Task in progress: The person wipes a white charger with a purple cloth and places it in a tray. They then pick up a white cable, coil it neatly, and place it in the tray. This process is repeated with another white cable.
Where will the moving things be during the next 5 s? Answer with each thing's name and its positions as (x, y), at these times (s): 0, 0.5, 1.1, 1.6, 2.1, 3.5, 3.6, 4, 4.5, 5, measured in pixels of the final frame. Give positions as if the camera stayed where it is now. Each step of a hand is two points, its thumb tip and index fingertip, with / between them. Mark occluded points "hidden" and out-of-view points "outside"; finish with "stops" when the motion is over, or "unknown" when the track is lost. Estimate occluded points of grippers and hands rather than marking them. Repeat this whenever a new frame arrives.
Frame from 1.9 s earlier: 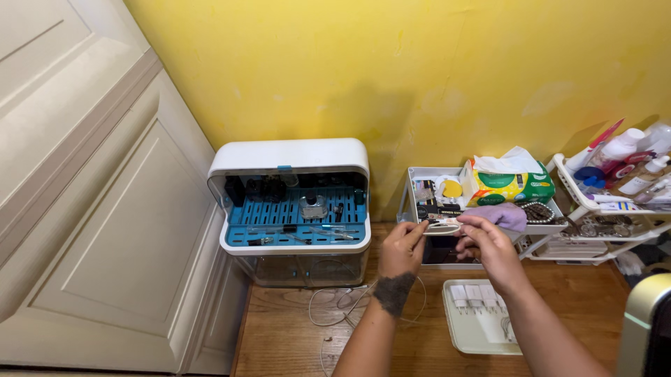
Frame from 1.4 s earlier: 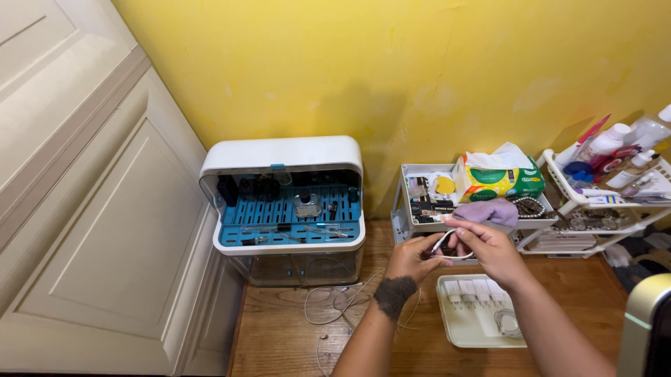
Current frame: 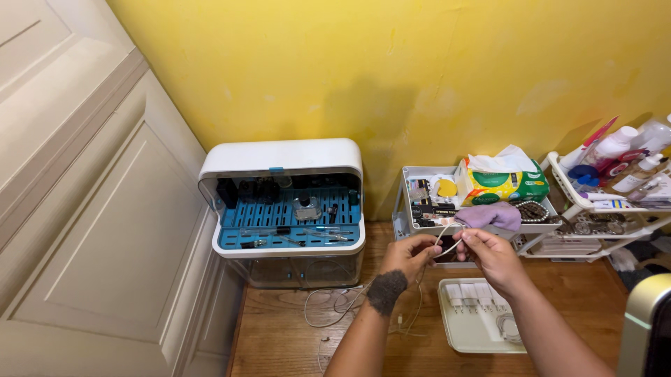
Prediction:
white charging cable: (447, 242) (426, 221) (429, 231) (438, 235) (451, 251) (454, 237) (456, 238) (459, 225) (443, 235) (426, 238)
left hand: (439, 248)/(441, 242) (419, 228)/(422, 226) (419, 240)/(427, 230) (426, 248)/(423, 226) (440, 255)/(443, 250) (418, 235)/(427, 233) (410, 233)/(421, 230) (431, 243)/(438, 235) (424, 241)/(435, 232) (402, 229)/(415, 228)
right hand: (468, 236)/(455, 236) (441, 260)/(433, 256) (450, 237)/(445, 229) (451, 236)/(448, 214) (463, 239)/(450, 216) (482, 244)/(475, 238) (484, 243)/(479, 237) (482, 242)/(474, 233) (451, 259)/(444, 251) (449, 253)/(434, 251)

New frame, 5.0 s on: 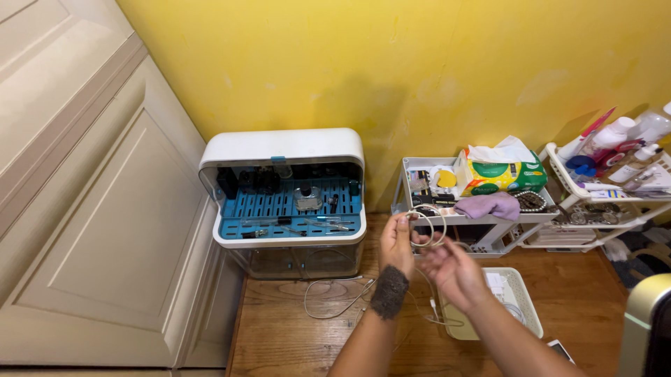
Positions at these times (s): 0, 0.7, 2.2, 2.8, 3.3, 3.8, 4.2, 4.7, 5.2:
white charging cable: (427, 226) (437, 250) (424, 261) (427, 260) (425, 262) (418, 247) (428, 254) (444, 234) (439, 232)
left hand: (404, 217)/(416, 217) (424, 238)/(424, 231) (407, 234)/(415, 242) (414, 235)/(418, 241) (410, 236)/(417, 240) (397, 225)/(404, 227) (412, 235)/(418, 237) (399, 234)/(407, 238) (389, 232)/(395, 231)
right hand: (449, 241)/(434, 239) (446, 235)/(441, 246) (443, 243)/(431, 248) (445, 245)/(445, 259) (444, 242)/(433, 248) (441, 252)/(433, 268) (442, 238)/(434, 246) (457, 221)/(453, 233) (451, 228)/(443, 233)

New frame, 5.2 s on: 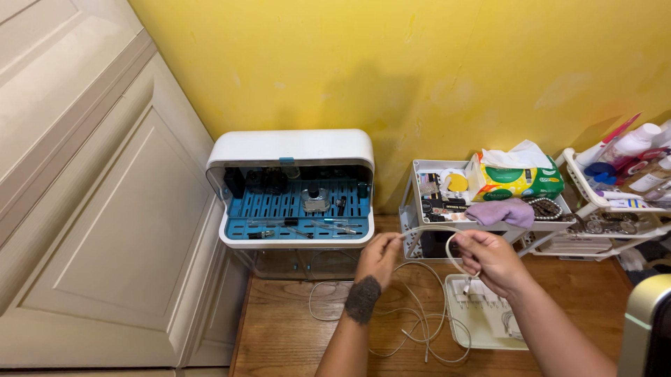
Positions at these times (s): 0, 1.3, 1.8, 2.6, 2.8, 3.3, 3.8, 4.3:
white charging cable: (449, 241) (437, 221) (440, 205) (448, 210) (433, 224) (442, 229) (436, 225) (437, 219)
left hand: (397, 239)/(402, 237) (441, 224)/(439, 226) (419, 184)/(427, 198) (438, 180)/(438, 205) (431, 191)/(424, 213) (435, 218)/(424, 227) (434, 214)/(436, 231) (422, 199)/(429, 212)
right hand: (461, 237)/(453, 242) (448, 217)/(441, 206) (463, 195)/(453, 207) (442, 253)/(428, 240) (431, 265)/(428, 272) (452, 238)/(440, 225) (442, 248)/(440, 231) (418, 273)/(409, 272)

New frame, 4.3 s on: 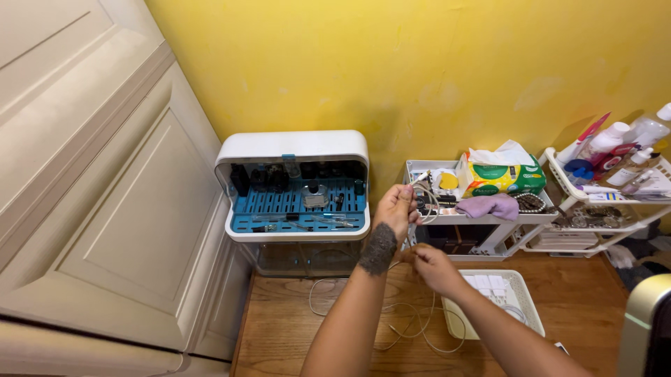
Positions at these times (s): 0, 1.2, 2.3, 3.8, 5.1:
white charging cable: (424, 205) (411, 207) (409, 214) (430, 214) (434, 222)
left hand: (409, 186)/(415, 198) (391, 194)/(405, 197) (399, 201)/(408, 207) (411, 203)/(424, 210) (423, 218)/(422, 205)
right hand: (408, 257)/(400, 257) (408, 236)/(403, 242) (410, 233)/(407, 231) (451, 217)/(451, 211) (455, 216)/(455, 208)

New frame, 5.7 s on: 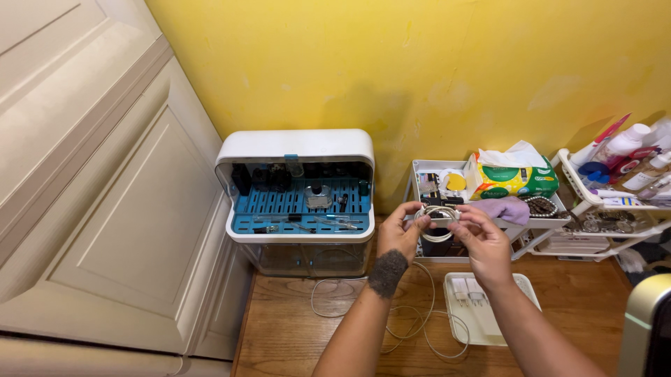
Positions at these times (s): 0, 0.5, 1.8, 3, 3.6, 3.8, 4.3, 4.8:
white charging cable: (437, 223) (442, 226) (440, 239) (464, 265) (494, 289) (488, 292) (472, 302) (472, 308)
left hand: (427, 218)/(424, 206) (435, 223)/(435, 211) (429, 230)/(432, 219) (455, 251)/(455, 246) (482, 286)/(483, 283) (476, 293)/(479, 290) (462, 305)/(460, 306) (461, 307)/(456, 309)
right hand: (457, 228)/(460, 217) (456, 220)/(470, 209) (460, 235)/(448, 221) (475, 257)/(467, 260) (511, 295)/(508, 287) (516, 300)/(510, 295) (505, 306)/(503, 304) (502, 305)/(500, 304)

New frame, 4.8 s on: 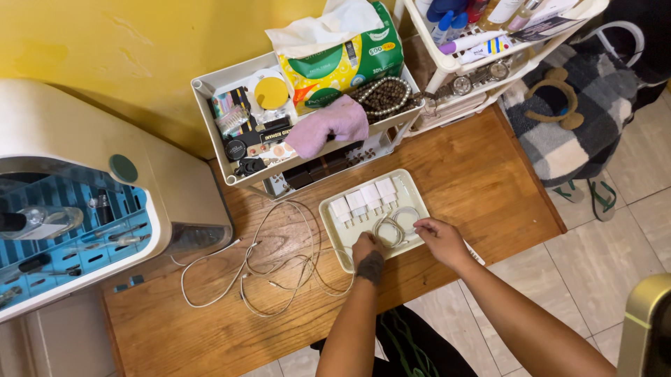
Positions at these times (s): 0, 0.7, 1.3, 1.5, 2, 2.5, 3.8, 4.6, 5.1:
white charging cable: (389, 232) (388, 234) (405, 235) stops
white charging cable: (267, 262) (267, 262) (267, 262) (271, 271) (271, 271) (242, 262) (191, 276) (234, 287) (251, 280)
left hand: (377, 237)/(373, 239) (377, 238)/(372, 228) (271, 282)/(265, 274) (253, 296)/(247, 288) (256, 285)/(250, 274) (198, 275)/(201, 254) (154, 317)/(167, 282) (191, 309)/(226, 309) (214, 300)/(230, 281)
right hand: (417, 230)/(415, 226) (406, 231)/(404, 224) (325, 266)/(314, 253) (327, 261)/(318, 252) (296, 261)/(287, 252) (256, 249)/(256, 236) (215, 291)/(206, 268) (241, 308)/(232, 283) (259, 298)/(255, 303)

